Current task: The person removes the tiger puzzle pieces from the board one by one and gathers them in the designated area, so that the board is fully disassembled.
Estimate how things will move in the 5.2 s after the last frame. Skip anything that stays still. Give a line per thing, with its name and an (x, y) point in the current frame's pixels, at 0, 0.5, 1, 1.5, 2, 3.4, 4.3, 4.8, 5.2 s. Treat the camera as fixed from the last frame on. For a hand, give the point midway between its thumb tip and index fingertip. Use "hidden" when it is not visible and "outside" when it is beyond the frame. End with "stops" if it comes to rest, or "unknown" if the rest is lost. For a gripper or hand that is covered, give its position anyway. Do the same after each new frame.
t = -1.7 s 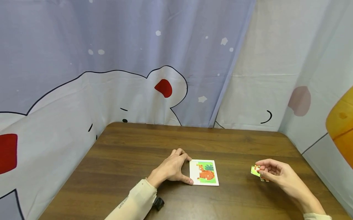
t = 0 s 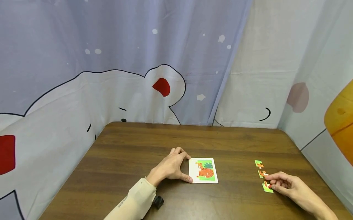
right hand: (265, 180) (269, 174) (266, 167) (261, 155) (239, 143) (204, 147) (199, 156) (197, 160) (197, 162)

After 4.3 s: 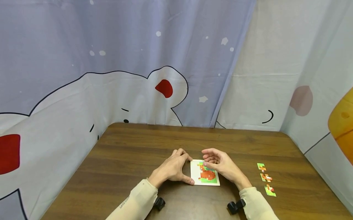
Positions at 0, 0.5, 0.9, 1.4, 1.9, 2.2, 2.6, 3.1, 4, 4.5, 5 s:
right hand: (201, 157) (199, 162) (198, 164) stops

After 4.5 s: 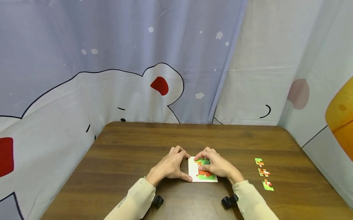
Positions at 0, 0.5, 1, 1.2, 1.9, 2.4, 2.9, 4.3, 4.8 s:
green and orange edge puzzle piece: (201, 163) (200, 162) (200, 161) (200, 161) (200, 161) (201, 160) (202, 157) (242, 154) (243, 158)
right hand: (195, 164) (196, 164) (196, 164) (196, 163) (199, 161) (199, 160) (201, 156) (240, 154) (240, 157)

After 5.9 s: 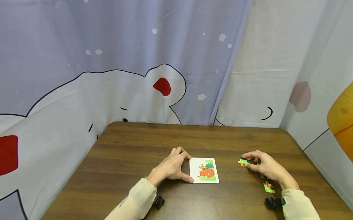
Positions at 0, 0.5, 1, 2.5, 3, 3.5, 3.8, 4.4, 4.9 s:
right hand: (240, 160) (241, 150) (235, 145) (201, 163) (200, 167) stops

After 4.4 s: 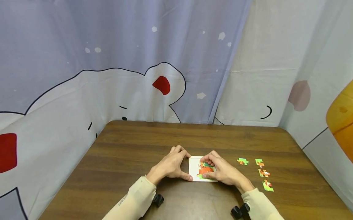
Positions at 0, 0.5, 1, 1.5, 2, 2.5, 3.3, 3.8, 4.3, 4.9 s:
orange tiger-striped puzzle piece: (203, 168) (203, 168) (203, 168) (204, 167) (207, 164) (220, 153) (237, 148) (245, 153) (246, 166) (247, 171)
right hand: (199, 167) (199, 167) (200, 165) (201, 164) (204, 161) (218, 151) (234, 146) (241, 151) (243, 163) (244, 168)

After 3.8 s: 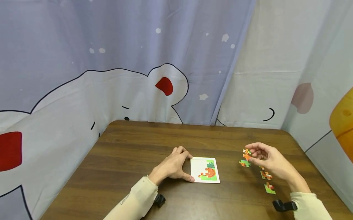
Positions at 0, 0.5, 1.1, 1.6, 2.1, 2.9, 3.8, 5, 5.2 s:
orange tiger-striped puzzle piece: (247, 155) (248, 168) (249, 172) stops
right hand: (243, 153) (245, 165) (246, 169) (246, 170) (246, 169) (248, 163) (236, 150) (210, 161) (208, 162)

